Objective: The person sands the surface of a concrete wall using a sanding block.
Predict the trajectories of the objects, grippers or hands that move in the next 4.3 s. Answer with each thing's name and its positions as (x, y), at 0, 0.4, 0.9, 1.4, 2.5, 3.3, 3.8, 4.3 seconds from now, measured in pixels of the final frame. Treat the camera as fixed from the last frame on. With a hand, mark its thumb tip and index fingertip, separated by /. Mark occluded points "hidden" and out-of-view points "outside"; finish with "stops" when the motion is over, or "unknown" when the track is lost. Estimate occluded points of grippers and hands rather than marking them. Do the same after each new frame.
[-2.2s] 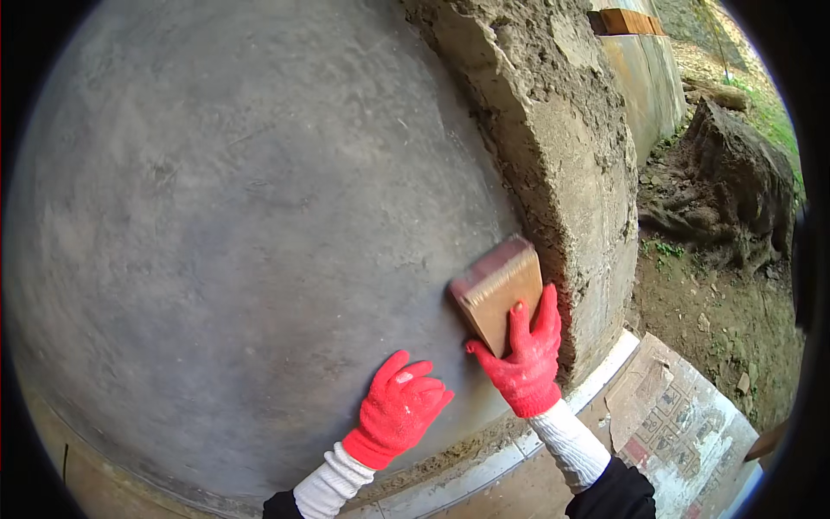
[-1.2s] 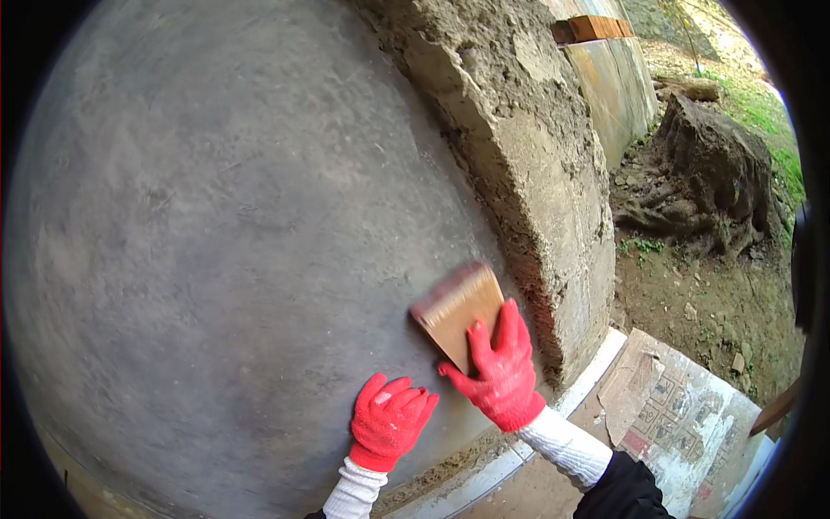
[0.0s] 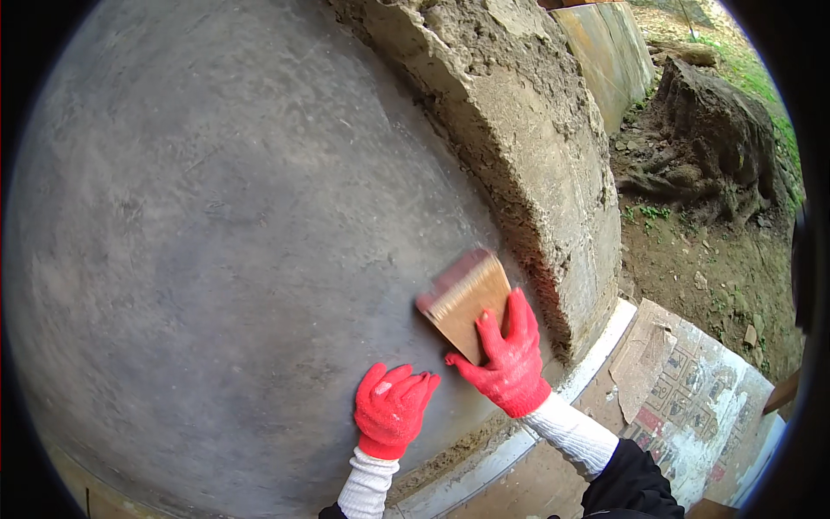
wooden sanding block: (467, 306) (462, 279) (470, 306) (473, 307) (461, 282) (488, 340) (477, 312) (462, 300)
right hand: (456, 356)/(479, 312) (449, 343)/(473, 294) (459, 358)/(480, 311) (464, 358)/(484, 313) (456, 355)/(477, 303) (482, 384)/(502, 352) (470, 365)/(492, 326) (455, 358)/(481, 312)

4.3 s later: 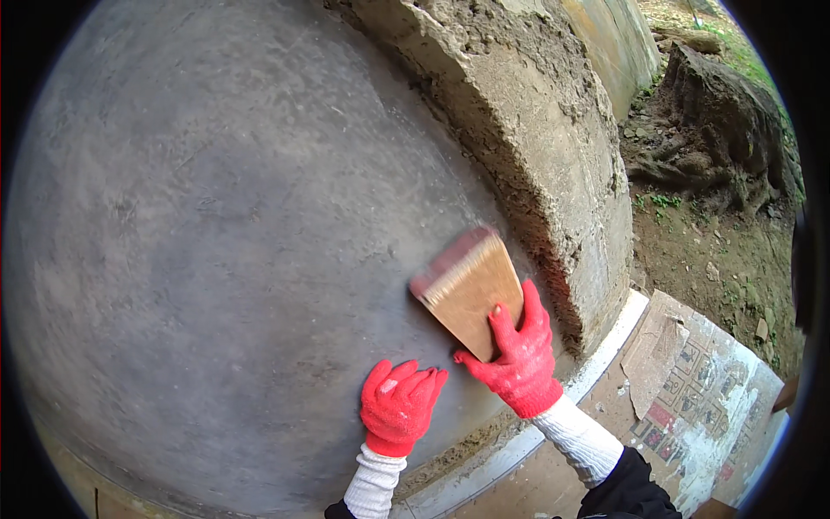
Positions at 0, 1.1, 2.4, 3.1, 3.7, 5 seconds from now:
wooden sanding block: (471, 292) (419, 227) (369, 146) (426, 173) (446, 204) (487, 259)
left hand: (434, 374)/(431, 377) (441, 372)/(437, 374) (456, 371)/(446, 369) stops
right hand: (464, 353)/(490, 305) (421, 296)/(447, 216) (353, 190)/(346, 85) (404, 215)/(412, 113) (423, 247)/(444, 154) (464, 300)/(493, 236)

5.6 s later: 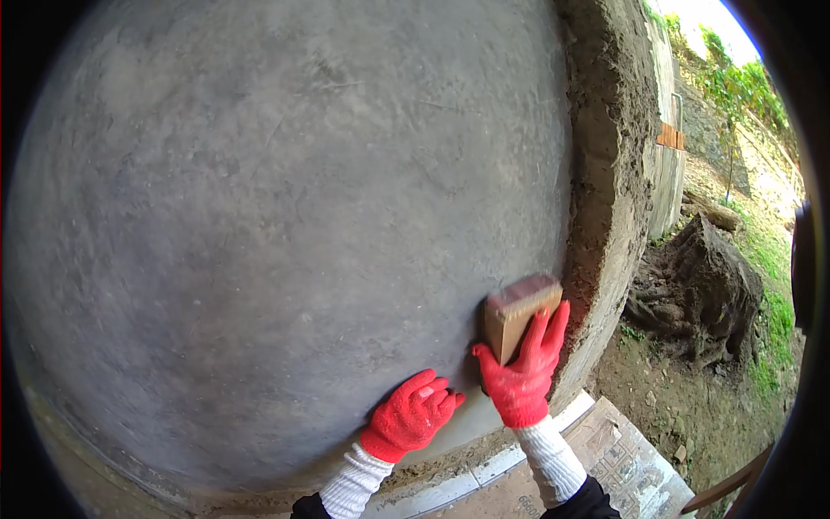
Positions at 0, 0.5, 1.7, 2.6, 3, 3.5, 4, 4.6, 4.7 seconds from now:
wooden sanding block: (521, 319) (519, 310) (510, 319) (503, 383) (506, 385) (512, 349) (510, 318) (506, 323) (509, 376)
right hand: (476, 344)/(543, 302) (476, 334)/(542, 285) (463, 349)/(536, 305) (469, 405)/(511, 374) (467, 404)/(521, 378) (469, 373)/(529, 340) (467, 353)/(529, 310) (466, 356)/(523, 317) (468, 398)/(523, 371)

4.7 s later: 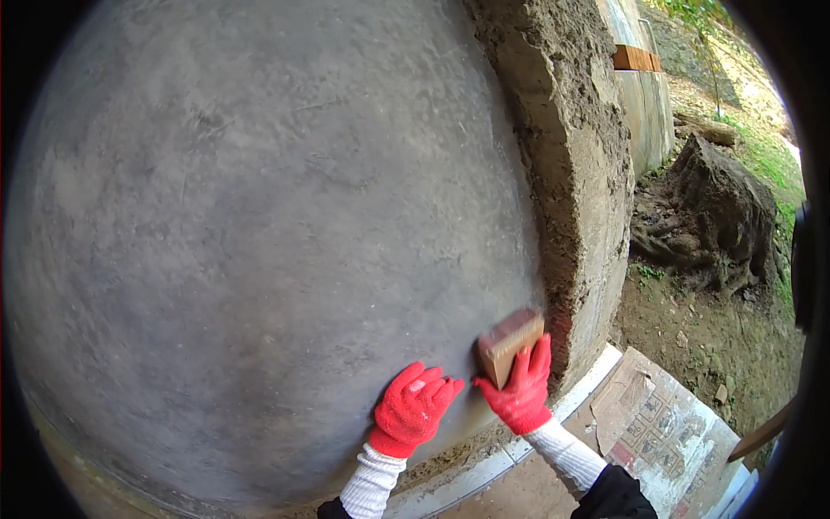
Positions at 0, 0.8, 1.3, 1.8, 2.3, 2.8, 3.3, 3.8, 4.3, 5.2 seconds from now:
wooden sanding block: (511, 349) (509, 342) (510, 377) (520, 329) (453, 98) (469, 191) (528, 356) (516, 338) (410, 68) (492, 342)
left hand: (451, 383)/(449, 381) (449, 384)/(448, 381) (456, 384)/(453, 383) (465, 385)/(459, 379) (489, 391)/(468, 395) (481, 392)/(457, 396) (478, 402)/(456, 402) (447, 407)/(425, 412) (457, 398)/(436, 403) (444, 405)/(423, 411)
right hand: (476, 378)/(521, 342) (479, 373)/(523, 332) (486, 405)/(515, 370) (487, 362)/(524, 328) (421, 123)/(457, 13) (448, 227)/(467, 126) (504, 382)/(527, 357) (485, 370)/(525, 334) (376, 103)/outside (476, 363)/(494, 339)

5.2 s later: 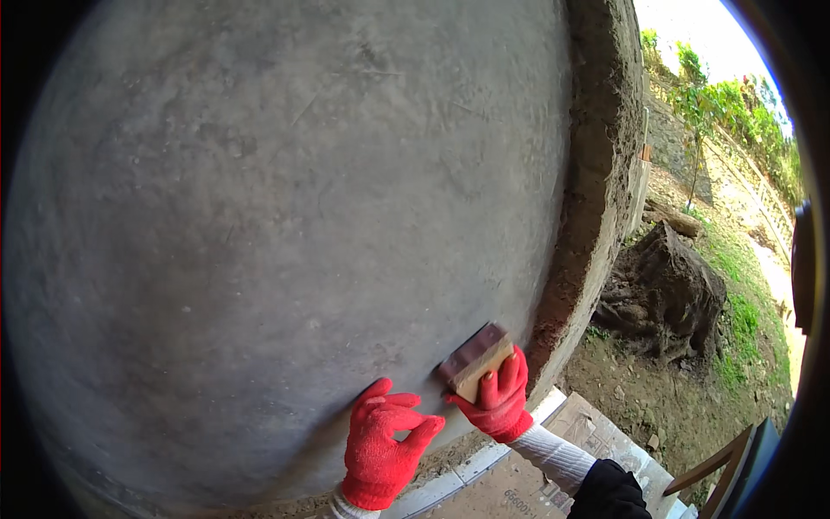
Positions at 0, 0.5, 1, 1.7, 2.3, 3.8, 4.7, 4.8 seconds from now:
wooden sanding block: (477, 363) (481, 236) (472, 127) (489, 180) (499, 120) (500, 224) (493, 366) (493, 312)
left hand: (434, 417)/(420, 420) (422, 416)/(407, 419) (433, 414)/(415, 416) (420, 420)/(406, 423) (413, 427)/(406, 429) (428, 418)/(415, 420) (441, 418)/(428, 420) (435, 416)/(422, 420)
right hand: (451, 383)/(491, 358) (443, 282)/(498, 216) (438, 161)/(502, 73) (447, 230)/(515, 151) (467, 147)/(540, 86) (464, 264)/(525, 206) (459, 388)/(506, 356) (458, 345)/(510, 297)

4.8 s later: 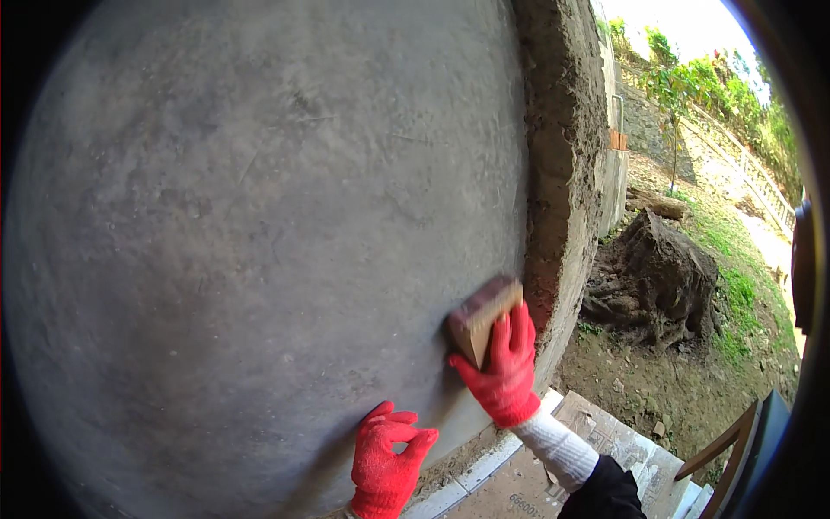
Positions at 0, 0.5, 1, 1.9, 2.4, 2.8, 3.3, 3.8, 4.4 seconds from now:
wooden sanding block: (485, 323) (481, 386) (489, 199) (493, 375) (486, 284) (477, 232) (478, 390) (471, 318) (461, 182)
right hand: (454, 357)/(499, 308) (457, 402)/(497, 372) (446, 242)/(507, 166) (460, 394)/(505, 357) (449, 323)/(508, 268) (445, 280)/(496, 207) (452, 410)/(491, 374) (443, 354)/(484, 310) (424, 246)/(480, 166)

